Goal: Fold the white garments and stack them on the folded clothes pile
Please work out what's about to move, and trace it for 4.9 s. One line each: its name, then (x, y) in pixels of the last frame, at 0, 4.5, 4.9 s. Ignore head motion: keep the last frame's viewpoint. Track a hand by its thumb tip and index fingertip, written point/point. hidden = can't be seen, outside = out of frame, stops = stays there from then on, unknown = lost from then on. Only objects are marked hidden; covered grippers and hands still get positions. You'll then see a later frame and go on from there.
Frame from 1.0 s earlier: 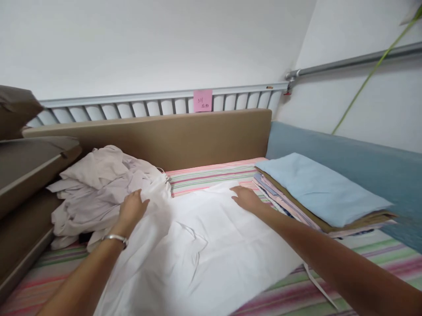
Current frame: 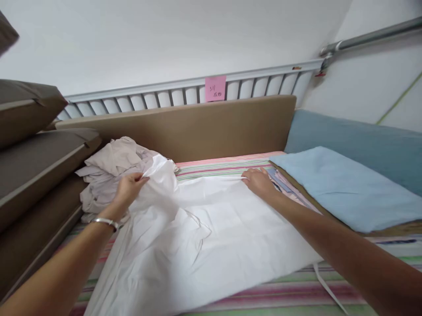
white garment with straps: (201, 237) (216, 248) (219, 253)
left hand: (149, 178)/(148, 178) (150, 221)/(143, 211) (162, 231)/(152, 218)
right hand: (244, 178)/(242, 179) (239, 204)/(241, 193) unknown

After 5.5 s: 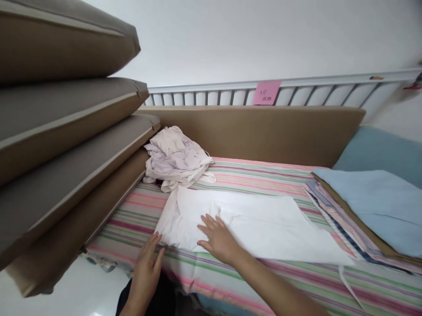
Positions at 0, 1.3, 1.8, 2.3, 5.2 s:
white garment with straps: (241, 225) (242, 227) (230, 226) (231, 226) (199, 220)
left hand: (165, 250)/(164, 237) (167, 240)/(166, 242) (163, 244)/(163, 245) (164, 243)/(162, 245) (156, 226)/(161, 220)
right hand: (201, 246)/(198, 228) (301, 254)/(299, 255) (307, 251)/(303, 255) (312, 249)/(309, 255) unknown

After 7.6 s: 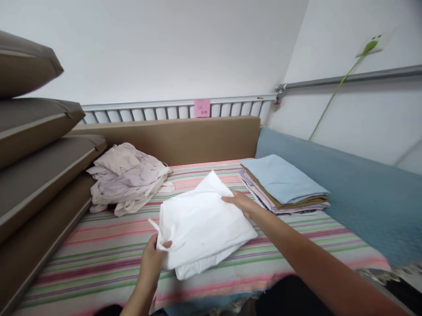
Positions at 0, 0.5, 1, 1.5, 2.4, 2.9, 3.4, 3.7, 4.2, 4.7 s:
white garment with straps: (203, 225) (207, 237) (208, 234) (208, 238) (206, 235) (206, 238) (206, 237) (206, 236) (205, 234) (210, 237)
left hand: (172, 245)/(168, 237) (204, 304)/(202, 297) (182, 267)/(174, 250) (178, 263)/(173, 252) (182, 267)/(171, 251) (177, 266)/(169, 256) (176, 263)/(167, 250) (174, 265)/(171, 255) (175, 266)/(173, 260) (175, 243)/(173, 233)
right hand: (222, 199)/(219, 196) (228, 209)/(225, 205) (251, 266)/(243, 246) (248, 262)/(245, 259) (252, 266)/(244, 254) (248, 261)/(245, 258) (249, 260)/(247, 261) (249, 264)/(247, 265) (247, 252)/(250, 255) (248, 237)/(243, 232)

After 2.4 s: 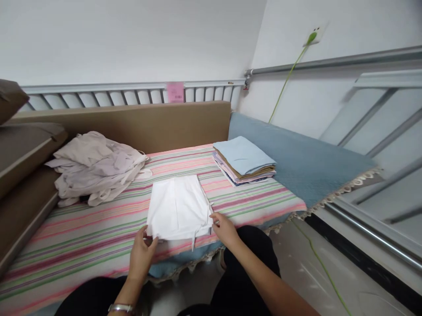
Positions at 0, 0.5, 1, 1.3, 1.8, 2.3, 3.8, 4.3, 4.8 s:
left hand: (157, 235)/(148, 226) (153, 235)/(146, 230) (152, 233)/(144, 226) (150, 236)/(148, 230) (152, 237)/(151, 233) (150, 218)/(149, 211) unknown
right hand: (215, 224)/(210, 217) (211, 221)/(210, 220) (213, 220)/(212, 221) (213, 223)/(212, 224) (212, 215)/(214, 217) (211, 204)/(209, 200) (182, 195)/(182, 186) (187, 189)/(189, 183) (189, 228)/(189, 214)

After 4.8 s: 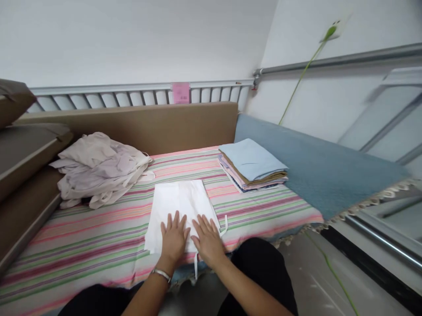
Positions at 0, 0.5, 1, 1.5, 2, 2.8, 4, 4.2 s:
left hand: (186, 227)/(185, 214) (185, 234)/(188, 219) (185, 244)/(187, 226) (172, 267)/(181, 252) (188, 235)/(190, 233) (183, 239)/(189, 227) (183, 243)/(190, 233) (178, 267)/(191, 249)
right hand: (193, 237)/(192, 221) (193, 221)/(193, 208) (204, 214)/(204, 204) (230, 235)/(221, 224) (219, 249)/(216, 247) (203, 252)/(205, 257) (179, 260)/(178, 269) (185, 250)/(180, 241)

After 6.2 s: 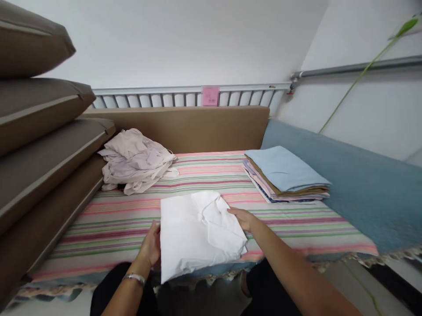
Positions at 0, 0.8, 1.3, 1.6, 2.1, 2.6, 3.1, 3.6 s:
white garment with straps: (198, 233) (197, 224) (195, 225) (196, 224) (194, 228) (194, 229) (193, 229) (189, 227)
left hand: (163, 221)/(171, 223) (178, 220)/(172, 208) (186, 229)/(182, 214) (186, 229)/(183, 214) (189, 241)/(187, 223) (160, 257)/(162, 264) (164, 262)/(166, 269) (163, 253)/(164, 259)
right hand: (224, 211)/(219, 210) (219, 213)/(218, 202) unknown

